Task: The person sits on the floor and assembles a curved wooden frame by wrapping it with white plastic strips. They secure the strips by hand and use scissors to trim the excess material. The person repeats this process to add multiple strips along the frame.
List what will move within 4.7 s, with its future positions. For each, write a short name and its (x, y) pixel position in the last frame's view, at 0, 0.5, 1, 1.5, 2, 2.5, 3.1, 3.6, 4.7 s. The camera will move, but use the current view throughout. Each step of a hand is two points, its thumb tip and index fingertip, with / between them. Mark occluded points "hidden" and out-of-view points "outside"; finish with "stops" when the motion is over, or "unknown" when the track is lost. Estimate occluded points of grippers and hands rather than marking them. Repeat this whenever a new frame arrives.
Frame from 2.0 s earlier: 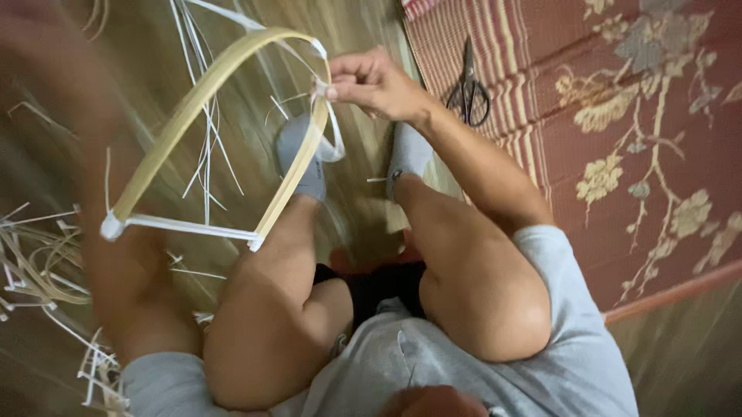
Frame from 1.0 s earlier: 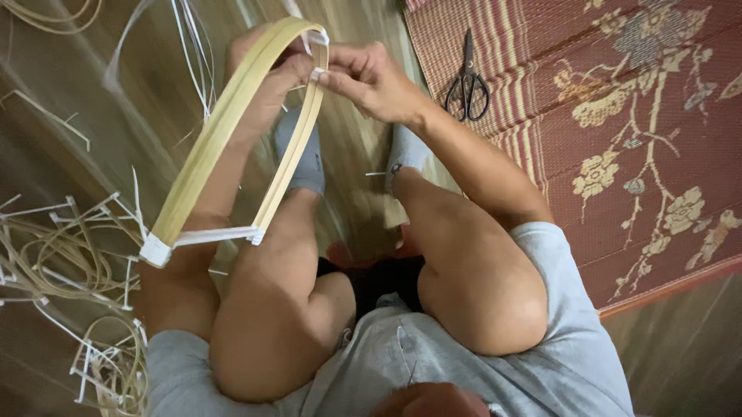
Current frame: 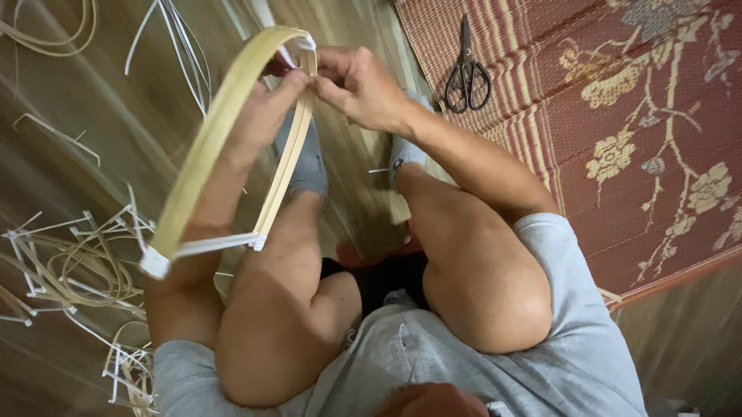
curved wooden frame: (238, 81) (239, 76) (194, 60) (204, 40) (186, 27) (206, 41) (207, 41) (189, 35) (239, 39)
black scissors: (466, 68) (466, 68) (466, 68) (463, 79) (474, 77) (420, 107) (294, 140) (298, 147) (470, 47)
long white plastic strip: (267, 19) (210, 49) (128, 38) (112, 46) (133, 37) (112, 47) (206, 54) (274, 58) (323, 43)
left hand: (303, 75)/(292, 43) (289, 54)/(280, 49) (268, 49)/(289, 56) (219, 48)/(207, 29) (195, 53)/(199, 44) (234, 53)/(228, 48) (255, 68)/(223, 41) (261, 78)/(196, 48) (280, 85)/(273, 82)
right hand: (314, 82)/(304, 79) (312, 75)/(297, 63) (301, 56)/(292, 49) (462, 80)/(474, 80) (474, 105)/(485, 97) (407, 125)/(414, 115) (300, 183)/(296, 180) (306, 182)/(319, 190) (459, 55)/(476, 57)

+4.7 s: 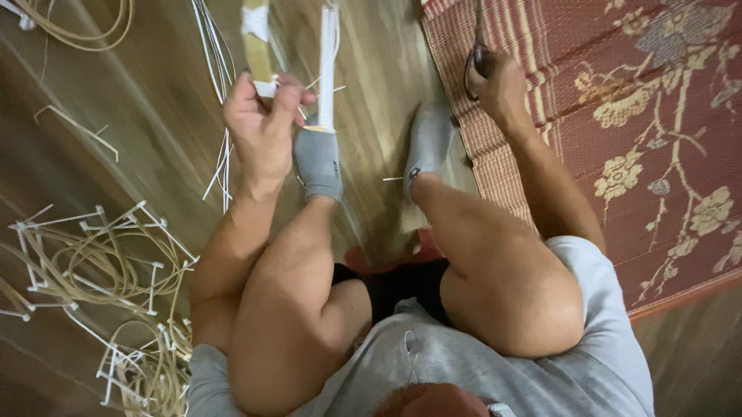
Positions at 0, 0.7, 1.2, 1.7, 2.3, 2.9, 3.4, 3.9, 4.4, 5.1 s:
curved wooden frame: (256, 41) (317, 70) (346, 80) (369, 54) (361, 48) (333, 53) (323, 51) (239, 49) (296, 49) (348, 68)
long white plastic strip: (336, 46) (395, 57) (402, 118) (409, 116) (397, 129) (375, 74) (330, 103) (356, 55) (376, 70) (343, 109)
left hand: (294, 86)/(286, 83) (325, 114)/(314, 103) (332, 76)/(330, 48) (349, 105)/(356, 103) (349, 109)/(346, 109) (312, 96)/(323, 106) (302, 90)/(313, 108) (235, 80)/(251, 92) (286, 90)/(295, 108) (329, 102)/(327, 115)
right hand: (468, 64)/(484, 65) (449, 10)/(431, 20) (369, 101)/(363, 105) (381, 41)/(371, 64) (362, 64)/(359, 72) (382, 86)/(369, 95) (343, 116)/(350, 131) (554, 5)/(547, 10) (531, 20)/outside (357, 99)/(346, 113)

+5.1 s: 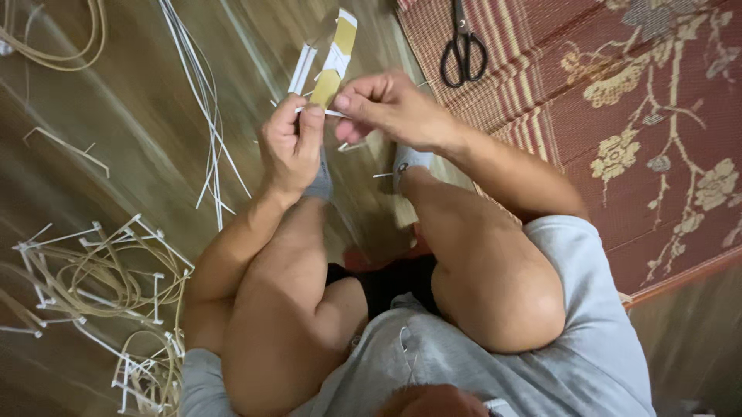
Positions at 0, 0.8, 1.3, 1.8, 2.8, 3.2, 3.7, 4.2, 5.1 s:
curved wooden frame: (333, 70) (320, 64) (321, 59) (327, 63) (339, 65) (338, 64) (337, 60) (330, 50) (345, 36)
long white plastic strip: (330, 112) (327, 112) (318, 100) (325, 103) (328, 111) (327, 110) (325, 110) (324, 98) (314, 84)
left hand: (316, 105)/(315, 119) (304, 108)/(306, 118) (296, 99)/(302, 111) (294, 105)/(303, 114) (311, 109)/(311, 120) (312, 107)/(320, 121) (306, 106)/(313, 119) (288, 97)/(297, 110) (338, 111)/(350, 108)
right hand: (343, 101)/(333, 116) (344, 111)/(341, 99) (350, 103)/(330, 92) (335, 110)/(342, 113) (343, 112)/(346, 116) (342, 108)/(346, 108) (340, 110)/(345, 114) (344, 91)/(346, 99) (321, 111)/(318, 72)

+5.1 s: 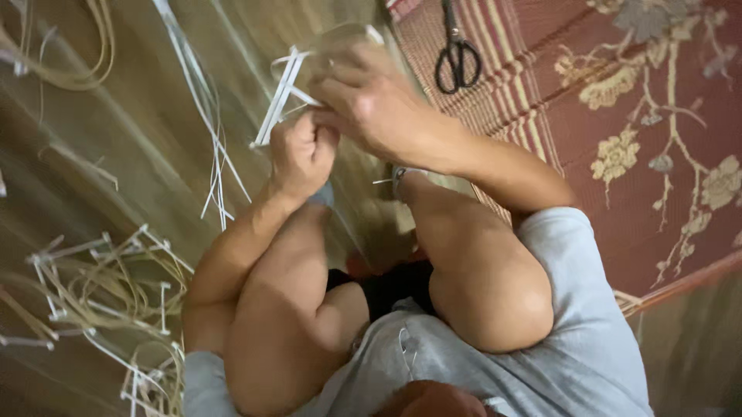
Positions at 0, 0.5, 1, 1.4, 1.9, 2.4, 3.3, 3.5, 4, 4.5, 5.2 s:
curved wooden frame: (330, 49) (305, 57) (306, 58) (276, 37) (369, 94) (350, 75) (301, 53) (299, 51) (323, 59) (325, 64) (401, 119)
long white plastic strip: (301, 95) (309, 108) (300, 155) (323, 84) (323, 106) (299, 111) (308, 82) (297, 75) (350, 64) (366, 59) (328, 109)
left hand: (328, 121)/(339, 117) (279, 100)/(285, 108) (287, 103)/(284, 113) (258, 88)/(259, 101) (321, 133)/(327, 137) (323, 124)/(334, 123) (297, 116)/(308, 123) (284, 103)/(300, 120) (306, 111)/(305, 121) (311, 114)/(299, 130) (352, 146)/(366, 150)
right hand: (309, 120)/(303, 84) (332, 142)/(335, 136) (342, 139)/(340, 132) (351, 102)/(346, 55) (325, 91)/(322, 88) (334, 120)/(319, 100) (326, 113)/(340, 113) (323, 110)/(336, 116) (323, 120)/(323, 102) (330, 136)/(326, 118) (310, 83)/(314, 77)

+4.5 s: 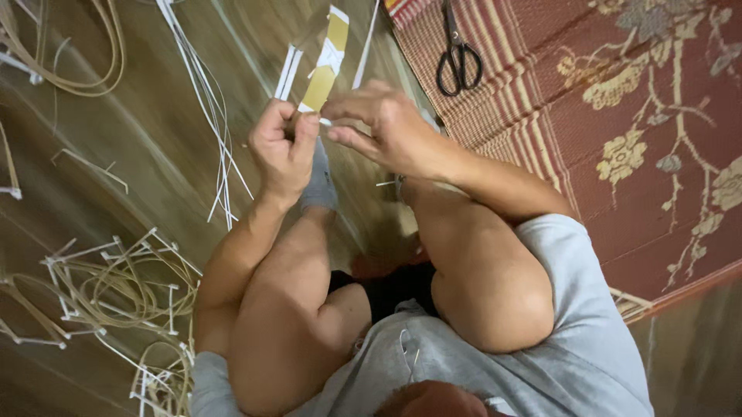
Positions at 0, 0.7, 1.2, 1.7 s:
curved wooden frame: (326, 65) (401, 117) (346, 27) (315, 48)
long white plastic strip: (364, 58) (328, 109) (281, 128) (334, 106)
left hand: (312, 114)/(301, 131) (353, 146)/(367, 150) (335, 121)/(338, 122) (314, 104)/(302, 107)
right hand: (329, 135)/(326, 117) (309, 84)/(314, 78) (327, 137)/(315, 111) (348, 134)/(353, 135)

